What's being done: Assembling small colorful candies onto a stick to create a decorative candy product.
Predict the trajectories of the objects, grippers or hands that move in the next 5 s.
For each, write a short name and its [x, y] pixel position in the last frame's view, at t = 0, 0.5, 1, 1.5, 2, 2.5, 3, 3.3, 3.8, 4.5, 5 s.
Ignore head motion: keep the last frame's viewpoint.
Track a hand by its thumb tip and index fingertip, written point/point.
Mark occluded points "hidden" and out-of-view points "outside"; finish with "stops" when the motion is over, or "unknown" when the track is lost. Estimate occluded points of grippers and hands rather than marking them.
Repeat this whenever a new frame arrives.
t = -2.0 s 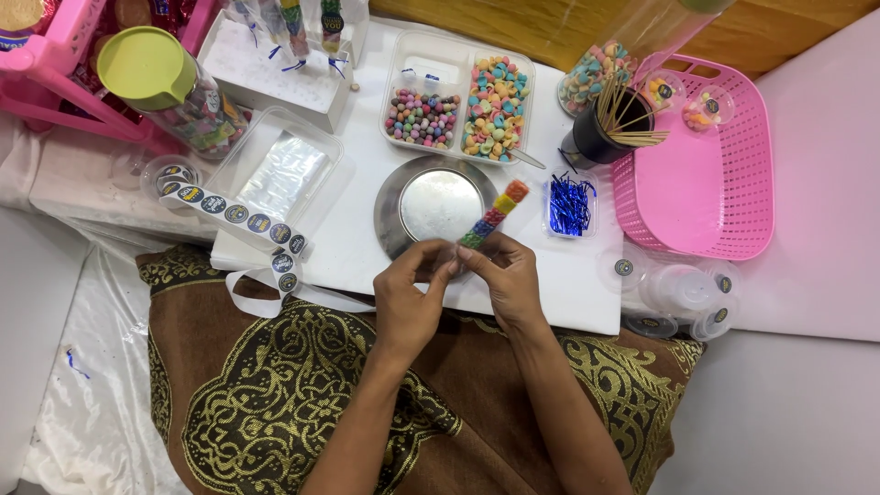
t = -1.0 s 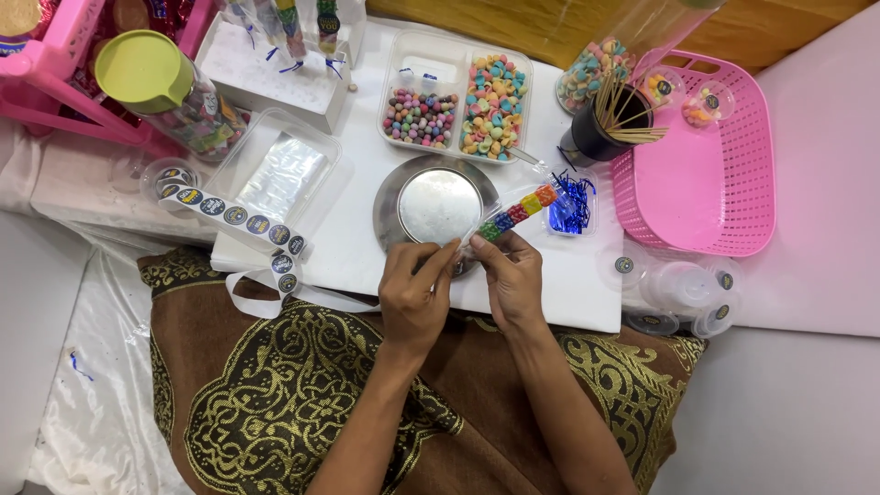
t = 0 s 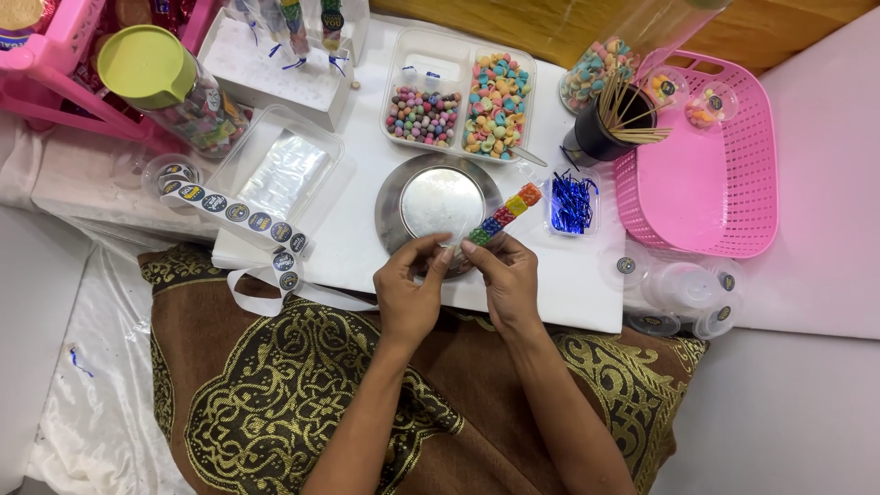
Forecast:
left hand: [450, 251]/[449, 235] [473, 263]/[466, 240] [456, 251]/[452, 248] [456, 248]/[455, 247] [448, 251]/[448, 246] [472, 258]/[470, 245] [469, 266]/[474, 263] [464, 268]/[470, 281] [463, 251]/[461, 260] [462, 255]/[463, 251] [457, 261]/[465, 263]
right hand: [462, 241]/[470, 243] [470, 237]/[478, 239] [460, 244]/[470, 243] [468, 244]/[468, 238] [456, 242]/[462, 243] [473, 237]/[476, 235] [468, 252]/[471, 248] [469, 259]/[474, 258] [472, 244]/[476, 249] [466, 243]/[470, 244] [459, 258]/[462, 254]

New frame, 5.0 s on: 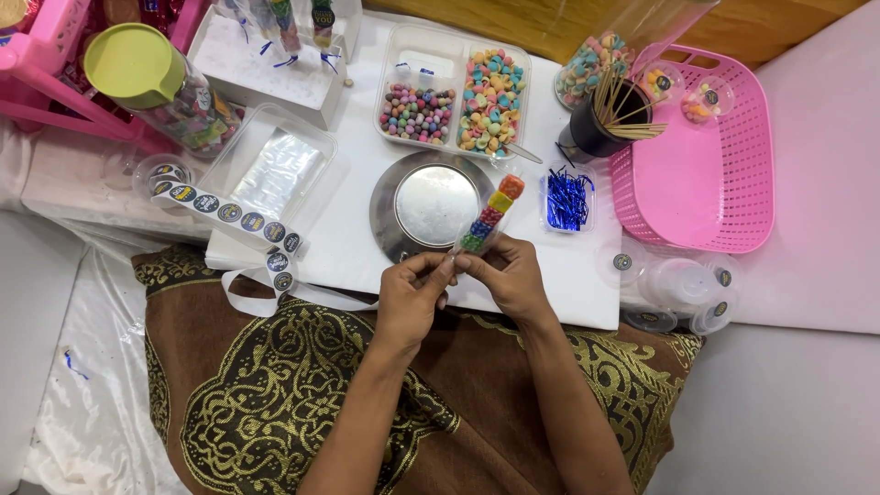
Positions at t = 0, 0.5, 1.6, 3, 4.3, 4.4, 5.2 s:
rainbow candy skewer in clear wrapper: [488, 219] [505, 207] [493, 222] [495, 221] [497, 212] [480, 204] [447, 200]
left hand: [453, 261]/[461, 263] [470, 260]/[460, 241] [446, 249]/[455, 275] [462, 261]/[468, 260] [471, 255]/[481, 277] [460, 249]/[470, 270] [431, 246]/[447, 266]
right hand: [455, 258]/[458, 254] [469, 242]/[472, 243] [456, 249]/[460, 247] [461, 253]/[465, 258] [471, 251]/[472, 248] [490, 250]/[489, 230] [565, 182]/[562, 180]

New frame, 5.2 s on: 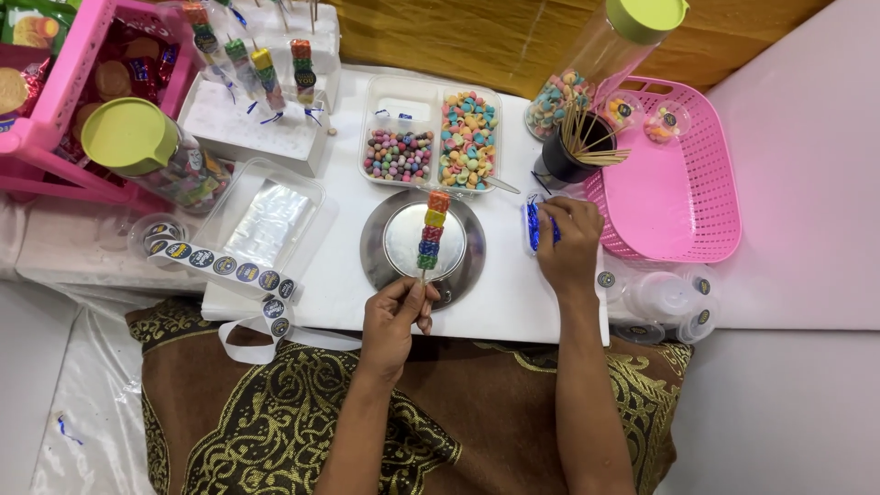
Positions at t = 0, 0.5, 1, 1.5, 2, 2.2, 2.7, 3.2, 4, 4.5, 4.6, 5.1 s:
rainbow candy skewer in clear wrapper: [432, 235] [442, 237] [471, 249] [480, 232] [479, 230] [486, 232] [489, 232] [485, 229] [466, 231] [505, 348] [514, 373] [527, 285]
blue metallic twist tie: hidden [560, 213] [468, 293] [443, 266] [451, 268] [445, 263] [445, 271] [445, 265] [441, 273] [463, 324] [469, 337] [467, 291]
left hand: [420, 281]/[436, 299] [424, 284]/[441, 298] [442, 288]/[459, 296] [448, 275]/[464, 288] [451, 271]/[452, 260] [450, 274]/[449, 273] [449, 272]/[452, 262] [447, 272]/[448, 270] [426, 264]/[428, 266] [455, 321]/[451, 325] [462, 338]/[460, 345] [461, 289]/[467, 292]
right hand: [541, 209]/[539, 208] [556, 213]/[578, 210] [452, 274]/[461, 270] [461, 277]/[475, 244] [458, 274]/[478, 243] [459, 273]/[479, 246] [452, 274]/[476, 252] [451, 271]/[479, 260] [449, 280]/[451, 279] [471, 313]/[465, 313] [478, 329]/[473, 332] [469, 296]/[470, 291]

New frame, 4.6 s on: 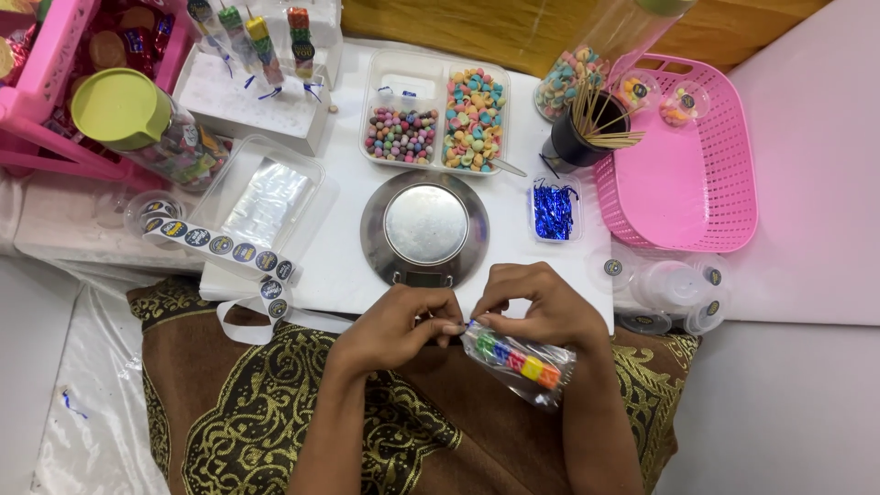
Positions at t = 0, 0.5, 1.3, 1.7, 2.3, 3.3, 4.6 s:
rainbow candy skewer in clear wrapper: [514, 362] [531, 272] [487, 220] [501, 237] [486, 266] [456, 220] [484, 238]
blue metallic twist tie: [469, 325] [468, 277] [441, 262] [445, 276] [457, 277] [419, 262] [445, 272]
left hand: [461, 325]/[459, 332] [461, 275]/[467, 278] [426, 251]/[431, 256] [429, 259]/[437, 264] [439, 275]/[452, 273] [411, 257]/[413, 255] [427, 270]/[438, 271]
right hand: [479, 316]/[473, 320] [470, 282]/[471, 277] [445, 269]/[450, 268] [445, 285]/[447, 280] [470, 273]/[468, 277] [461, 269]/[442, 260] [469, 248]/[474, 225]

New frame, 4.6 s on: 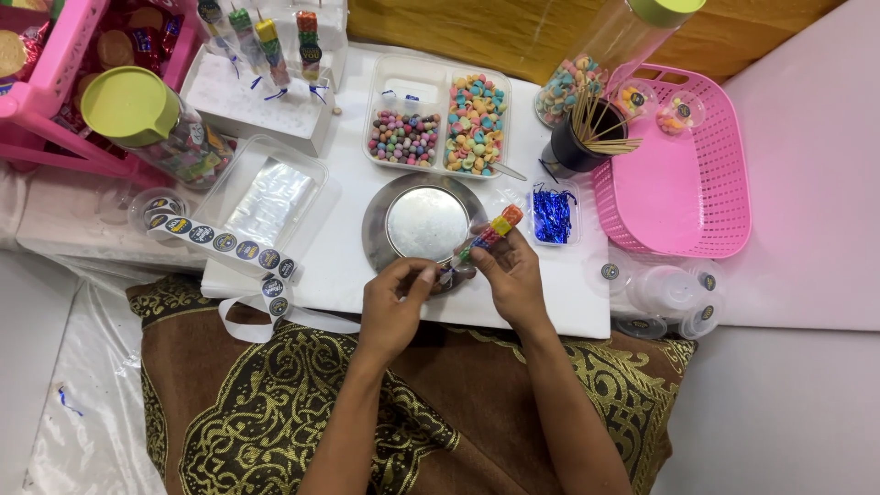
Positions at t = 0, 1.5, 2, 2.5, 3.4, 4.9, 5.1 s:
rainbow candy skewer in clear wrapper: [485, 239] [444, 263] [450, 267] [461, 259] [441, 235] stops
blue metallic twist tie: [447, 272] [436, 306] [435, 314] [449, 298] [436, 279] stops
white strip of round black stickers: [247, 250] [247, 250] [247, 250] [247, 250] [257, 247] [295, 237] [291, 242]
round black sticker: [278, 305] [278, 305] [278, 305] [278, 305] [295, 299] [403, 280] [402, 279]
left hand: [429, 269]/[439, 271] [454, 276]/[438, 258] [458, 280]/[446, 268] [398, 250]/[399, 246] [298, 305]/[292, 301] [400, 299]/[390, 268] [398, 294]/[396, 278]
right hand: [471, 249]/[476, 227] [458, 262]/[452, 255] [453, 261]/[453, 252] [477, 242]/[472, 238] [459, 242]/[475, 205] [408, 289]/[401, 262] [407, 291]/[401, 271]

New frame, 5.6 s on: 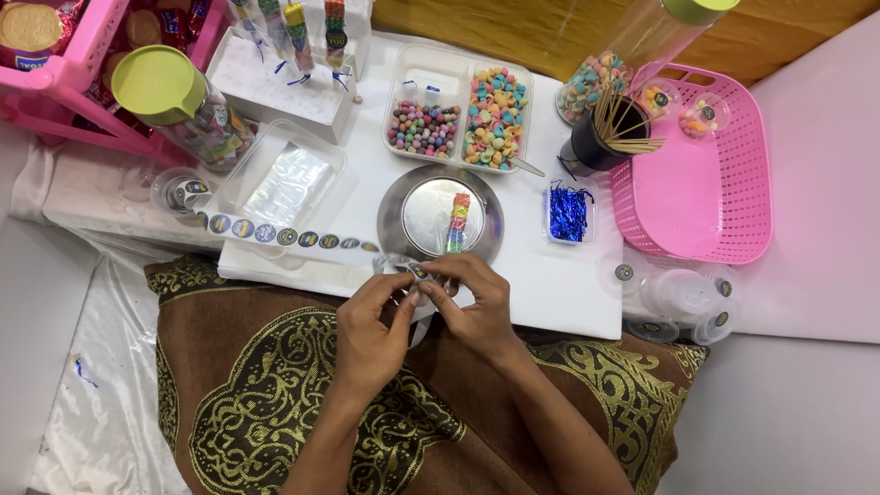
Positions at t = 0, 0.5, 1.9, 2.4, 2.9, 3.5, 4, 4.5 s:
white strip of round black stickers: [308, 239] [306, 240] [279, 236] stops
round black sticker: [418, 271] [422, 282] [472, 236] [476, 231] [467, 235] [461, 243] [457, 249] [479, 236]
left hand: [412, 289]/[417, 276] [414, 294]/[423, 281] [394, 263]/[383, 240] [440, 234]/[427, 229] [439, 237]/[434, 241] [448, 236]/[439, 241] [451, 252]/[451, 240] [459, 256]/[456, 235]
right hand: [421, 280]/[423, 264] [429, 280]/[424, 275] [483, 237]/[482, 229] [480, 235]/[486, 223] [471, 241]/[476, 232] [467, 245]/[471, 238] [464, 249]/[468, 244] [488, 236]/[489, 227]

